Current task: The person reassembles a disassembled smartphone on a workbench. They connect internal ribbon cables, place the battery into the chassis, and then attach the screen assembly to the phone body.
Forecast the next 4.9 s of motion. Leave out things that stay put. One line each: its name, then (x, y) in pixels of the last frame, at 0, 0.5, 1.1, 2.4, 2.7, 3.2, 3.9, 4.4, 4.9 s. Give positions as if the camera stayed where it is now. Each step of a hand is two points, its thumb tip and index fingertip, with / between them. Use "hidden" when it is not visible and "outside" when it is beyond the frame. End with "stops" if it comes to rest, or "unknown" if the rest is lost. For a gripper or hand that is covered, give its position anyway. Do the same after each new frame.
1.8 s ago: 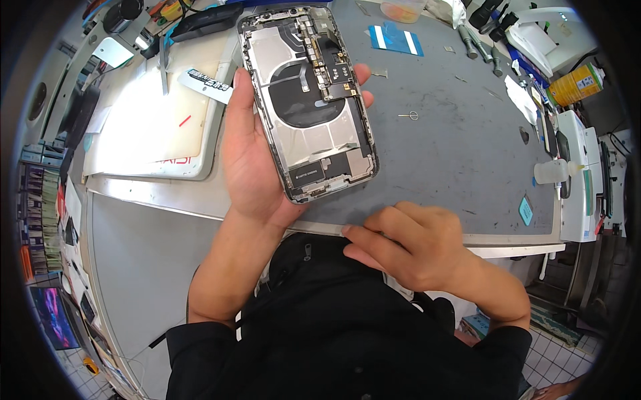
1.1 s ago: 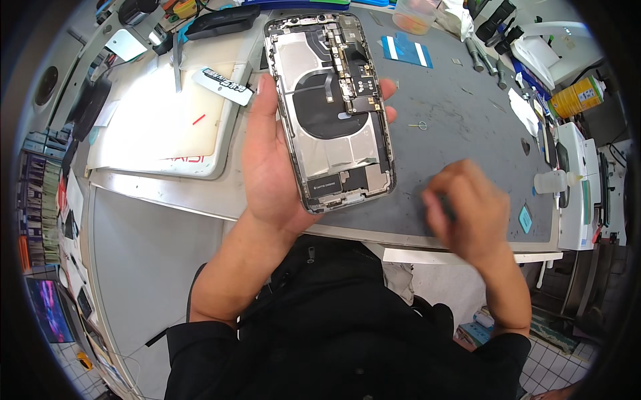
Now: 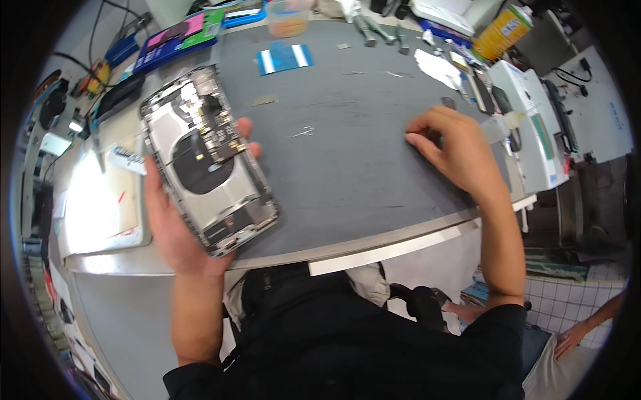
open smartphone chassis: (207, 162) (227, 156) (230, 156) (230, 160) (231, 159) stops
left hand: (148, 157)/(204, 105) (151, 152)/(223, 103) (154, 151)/(225, 103) (160, 155)/(222, 106) (160, 154)/(224, 104) (156, 155)/(228, 106) (161, 152)/(232, 106) stops
right hand: (417, 135)/(421, 130) (421, 134)/(425, 131) (422, 134)/(425, 130) (453, 111)/(457, 109) (440, 119)/(432, 109) (388, 164)/(384, 155) (371, 184)/(376, 180) (370, 187)/(375, 184) (370, 191)/(387, 183)

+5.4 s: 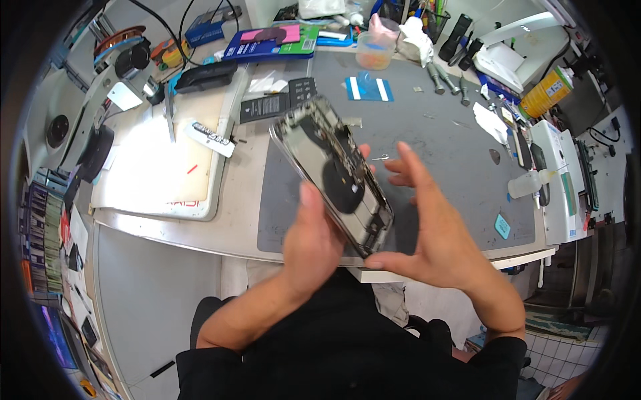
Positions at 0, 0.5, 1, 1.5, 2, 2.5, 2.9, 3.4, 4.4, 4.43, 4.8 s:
open smartphone chassis: (334, 175) (401, 197) (406, 204) (395, 208) stops
black phone screen assembly: (587, 173) (587, 173) (587, 173) (587, 173) (587, 173) (581, 173) (585, 168) (610, 227) (418, 150) (419, 153) (428, 162)
left hand: (292, 172)/(345, 140) (349, 269)/(340, 199) unknown
right hand: (368, 266)/(405, 142) (422, 246)/(432, 155) (437, 244)/(427, 167) (435, 259)/(429, 202) (478, 262)/(488, 260) (582, 190)/(594, 184) (585, 184)/(598, 175) unknown

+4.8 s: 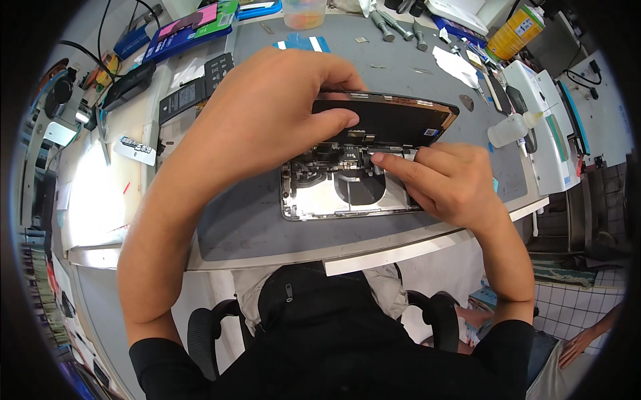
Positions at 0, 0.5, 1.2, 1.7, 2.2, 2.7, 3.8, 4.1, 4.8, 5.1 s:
left hand: (341, 115)/(342, 95) (338, 110)/(340, 89) (339, 105)/(344, 83) (346, 110)/(350, 88) (348, 111)/(352, 90) (347, 109)/(352, 87) (347, 112)/(350, 93) (348, 110)/(349, 91) (343, 106)/(349, 91) (325, 114)/(346, 83)
right hand: (406, 176)/(376, 155) (401, 176)/(374, 159) (404, 181)/(372, 159) (407, 184)/(370, 160) (410, 180)/(372, 158) (410, 190)/(376, 163) (385, 179)/(341, 158) (383, 179)/(343, 158) (387, 183)/(342, 159) (385, 184)/(342, 158)

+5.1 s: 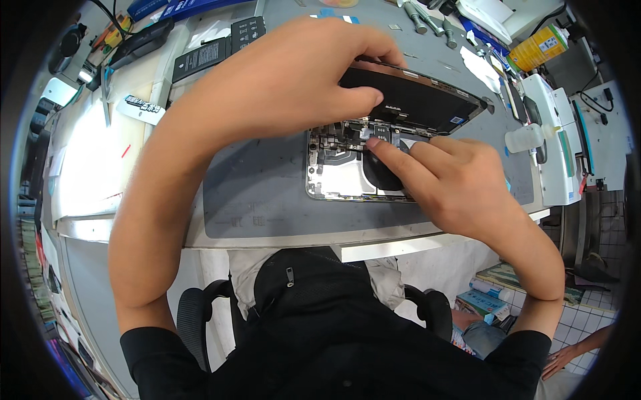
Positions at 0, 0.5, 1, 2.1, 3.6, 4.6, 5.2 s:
left hand: (362, 92)/(386, 65) (334, 113)/(379, 71) (334, 119)/(380, 70) (341, 112)/(379, 65) (346, 111)/(378, 62) (358, 115)/(381, 72) (380, 124)/(389, 84)
right hand: (409, 173)/(371, 140) (389, 161)/(366, 135) (371, 158)/(366, 138) (357, 156)/(357, 146) (356, 158)/(362, 152) (385, 176)/(357, 145) (306, 23)/outside

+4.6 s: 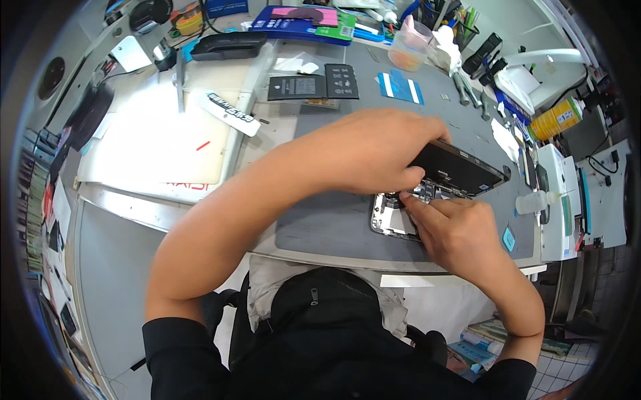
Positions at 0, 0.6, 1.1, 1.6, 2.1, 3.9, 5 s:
black phone screen assembly: (456, 170) (459, 172) (458, 172) (455, 172) (443, 159) (451, 164) (453, 164)
black battery with pink backing: (304, 15) (304, 15) (306, 16) (310, 15) outside (418, 219) (414, 217)
left hand: (413, 171)/(435, 140) (427, 181)/(438, 150) (436, 187)/(440, 150) (432, 187)/(438, 149) (413, 160)/(424, 130) (427, 162)/(434, 135) (433, 164)/(438, 136)
right hand: (421, 221)/(405, 194) (390, 88)/(373, 56) (327, 29)/(322, 14) (317, 19)/(312, 8) (432, 8)/outside (435, 240)/(426, 215) (442, 244)/(424, 214)

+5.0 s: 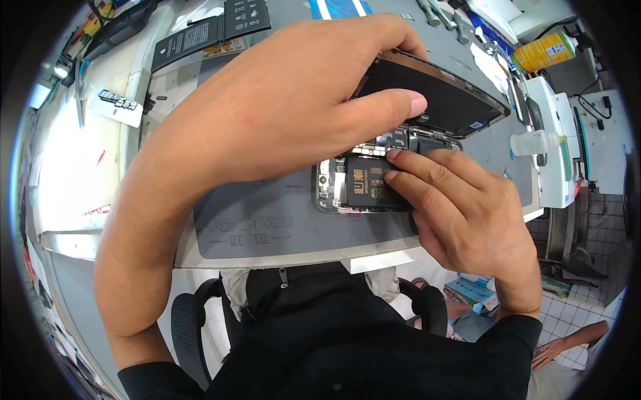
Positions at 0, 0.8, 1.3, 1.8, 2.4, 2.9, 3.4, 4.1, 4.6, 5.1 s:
open smartphone chassis: (383, 172) (383, 172) (393, 181) (390, 183) (387, 182) (389, 190) (390, 186) (386, 186) (382, 181) (377, 173)
black phone screen assembly: (433, 98) (423, 140) (405, 171) (404, 174) (403, 174) (401, 181) (401, 177) (400, 178) (397, 173) (392, 165)
black battery with pink backing: (383, 183) (413, 187) hidden hidden hidden hidden hidden hidden hidden hidden
metal SIM ejector pin: hidden (384, 95) (384, 95) (384, 95) (384, 95) (370, 98) (428, 45) (439, 44) stops
left hand: (401, 100)/(404, 61) (375, 162)/(406, 114) (348, 209)/(397, 119) (344, 214)/(386, 111) (335, 213)/(383, 102) (340, 228)/(373, 127) (341, 226)/(374, 125) (340, 226)/(366, 128) (335, 217)/(363, 116) (326, 207)/(360, 107)
right hand: (427, 208)/(398, 173) (466, 180)/(489, 148) (443, 211)/(455, 187) (461, 184)/(474, 158) (480, 110)/(490, 73) (372, 109)/(373, 93) (428, 60)/(431, 51) (445, 47)/(440, 40) (445, 35)/(444, 29) (444, 29)/(439, 20)

